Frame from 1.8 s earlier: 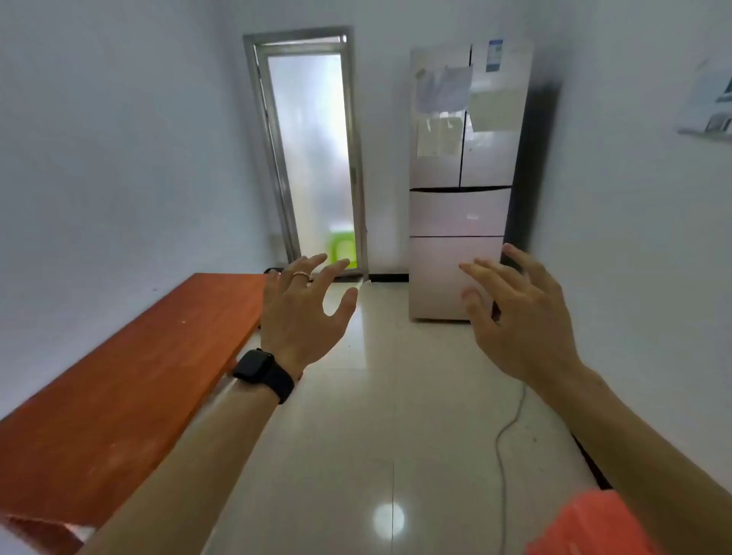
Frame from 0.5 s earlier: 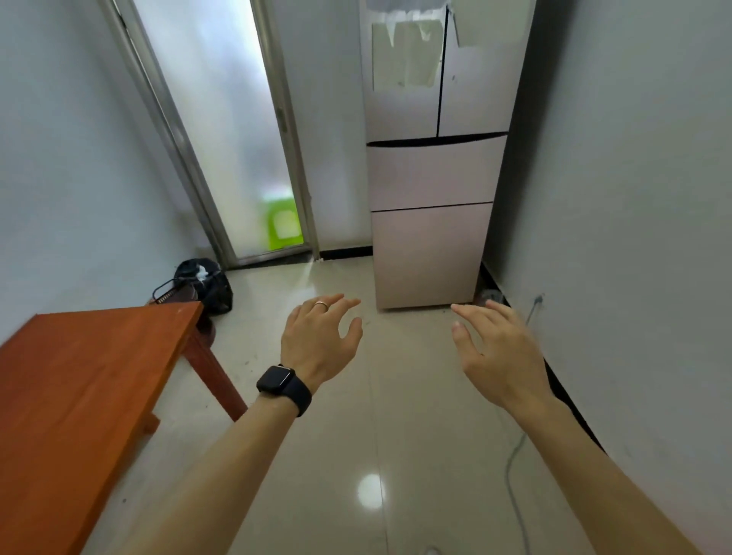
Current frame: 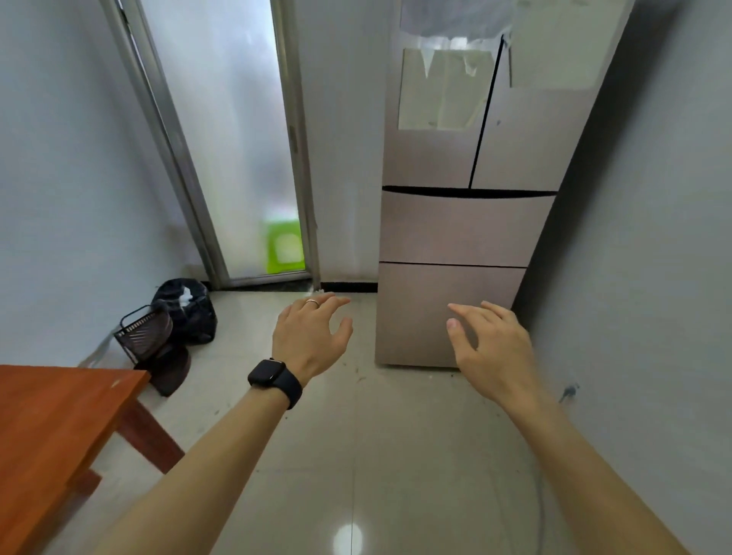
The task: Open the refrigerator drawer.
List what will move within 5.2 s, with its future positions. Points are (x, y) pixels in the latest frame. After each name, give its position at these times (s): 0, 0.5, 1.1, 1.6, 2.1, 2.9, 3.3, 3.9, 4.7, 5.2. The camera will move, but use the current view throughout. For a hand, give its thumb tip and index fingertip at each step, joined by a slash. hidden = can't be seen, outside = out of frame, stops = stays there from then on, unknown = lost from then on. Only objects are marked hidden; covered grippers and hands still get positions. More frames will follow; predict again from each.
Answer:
middle refrigerator door: (461, 230) (461, 230) (461, 230) (461, 230) (460, 223) (456, 251) (497, 274) (569, 282) (610, 270) (608, 256)
left hand: (347, 317)/(346, 297) (370, 226)/(371, 220) (383, 190)/(381, 187) (395, 174)/(390, 179) (391, 182)/(386, 190) (451, 193)/(464, 174) (462, 200)/(477, 174) (480, 194)/(489, 168) stops
right hand: (455, 322)/(451, 306) (427, 221)/(426, 220) (422, 177)/(419, 174) (417, 170)/(420, 145) (416, 169)/(420, 145) (452, 203)/(463, 201) (492, 221)/(511, 206) (549, 225)/(566, 212) (586, 241)/(599, 219) (583, 233)/(593, 215)

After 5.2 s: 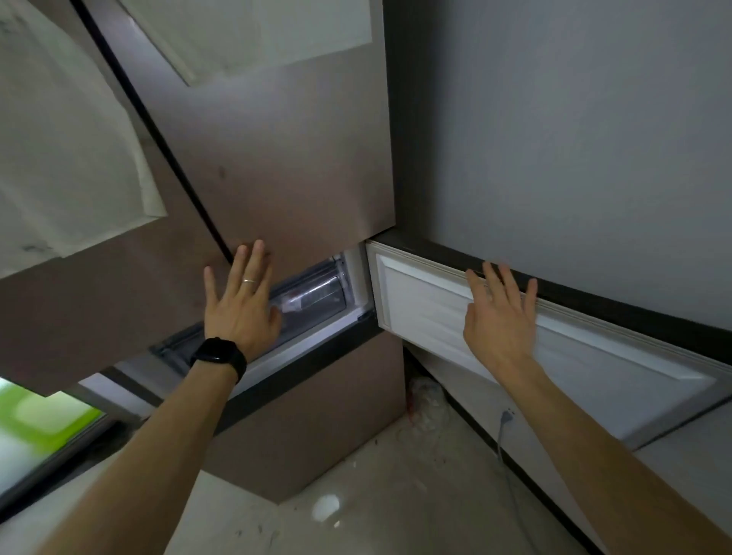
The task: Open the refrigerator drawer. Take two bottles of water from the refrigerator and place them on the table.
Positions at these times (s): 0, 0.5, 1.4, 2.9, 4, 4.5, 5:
middle refrigerator door: (532, 343) (440, 303) stops
clear plastic refrigerator drawer: (274, 311) (274, 311) (272, 317) (289, 369) stops
water bottle with red label: hidden hidden hidden (233, 393) (248, 384) (258, 373) (196, 372)
water bottle with red label: hidden hidden hidden (323, 356) (325, 353) (315, 347) (275, 346)
left hand: (275, 307)/(264, 255) (184, 322)/(183, 278) (185, 314)/(183, 280) (182, 315)/(180, 279) (279, 388)/(271, 357) (275, 383)/(263, 354) (210, 362)/(187, 344)
right hand: (476, 312)/(476, 273) (279, 363)/(277, 341) (240, 298)/(243, 313) (283, 407)/(292, 410) (313, 365)/(315, 344) (306, 364)/(306, 336) (265, 345)/(267, 313)

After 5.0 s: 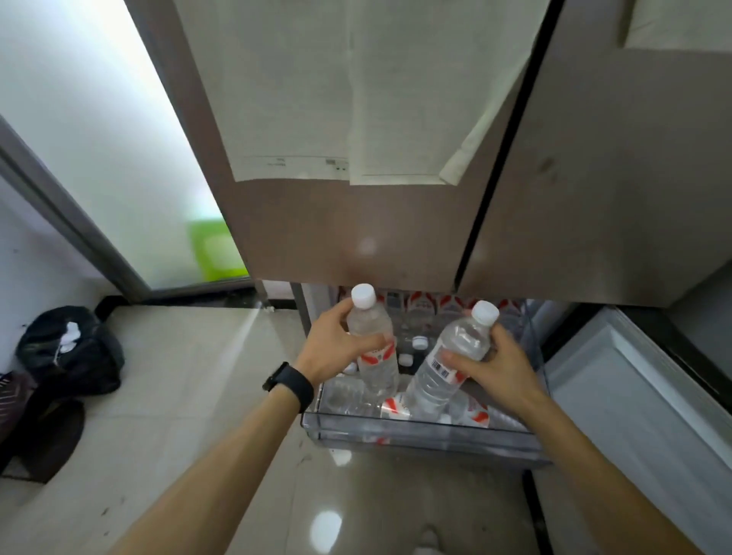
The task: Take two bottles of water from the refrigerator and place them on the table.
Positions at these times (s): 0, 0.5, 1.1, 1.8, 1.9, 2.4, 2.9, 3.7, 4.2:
water bottle with red label: (373, 341) (381, 366) (288, 391) hidden hidden hidden hidden hidden hidden
water bottle with red label: (448, 360) (436, 367) (414, 373) outside hidden hidden hidden hidden hidden
left hand: (387, 338)/(376, 308) (409, 380)/(385, 325) (324, 387)/(275, 345) unknown
right hand: (443, 356)/(460, 322) (419, 384)/(436, 335) (393, 392)/(403, 344) unknown

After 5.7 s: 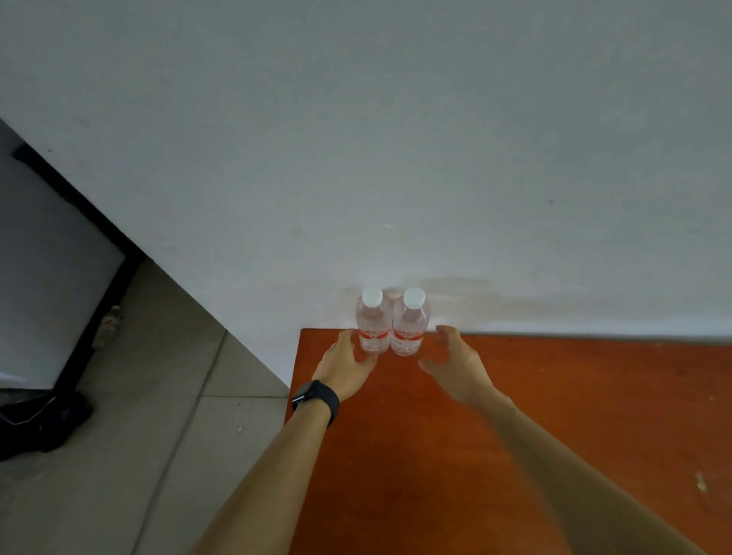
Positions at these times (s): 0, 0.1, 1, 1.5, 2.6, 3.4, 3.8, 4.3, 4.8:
left hand: (380, 350)/(356, 326) (381, 373)/(366, 350) unknown
right hand: (419, 360)/(438, 324) (439, 383)/(448, 354) unknown

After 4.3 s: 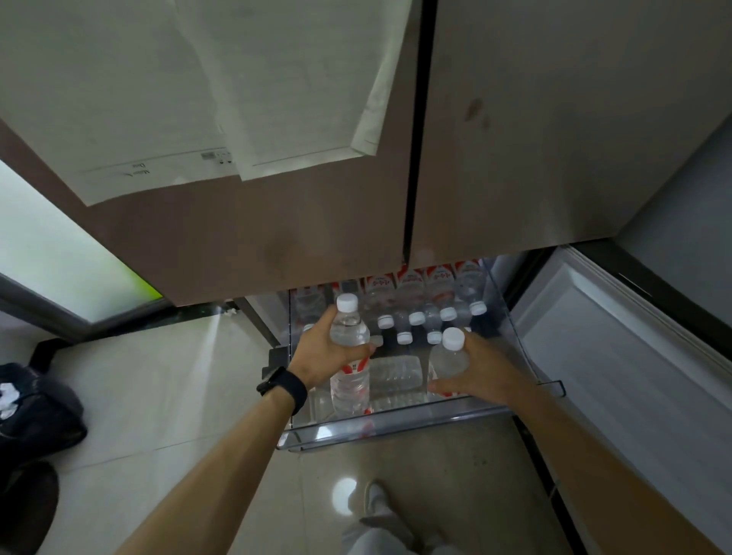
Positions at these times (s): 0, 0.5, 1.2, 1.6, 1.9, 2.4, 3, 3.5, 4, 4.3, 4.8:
water bottle with red label: (349, 357) (359, 367) outside hidden hidden hidden hidden hidden hidden hidden hidden
water bottle with red label: (448, 366) (471, 359) outside hidden hidden hidden hidden hidden hidden hidden hidden
left hand: (371, 347)/(354, 315) (387, 370)/(362, 303) outside unknown
right hand: (426, 389)/(437, 344) (439, 362)/(462, 325) outside unknown

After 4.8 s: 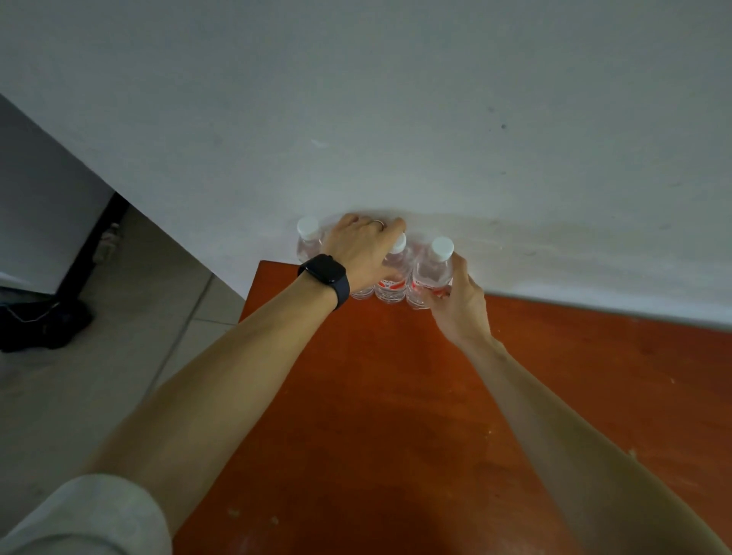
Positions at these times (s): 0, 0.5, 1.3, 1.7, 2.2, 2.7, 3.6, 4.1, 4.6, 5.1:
water bottle with red label: (392, 271) (393, 271) (383, 257) (383, 257) hidden hidden hidden hidden hidden hidden
water bottle with red label: (430, 274) (432, 271) (472, 368) (513, 465) hidden hidden hidden hidden hidden hidden
left hand: (397, 264)/(391, 229) (398, 263)/(394, 227) (499, 321)/(511, 291) outside unknown
right hand: (417, 289)/(447, 251) (416, 287)/(449, 254) (604, 361)/(594, 330) unknown

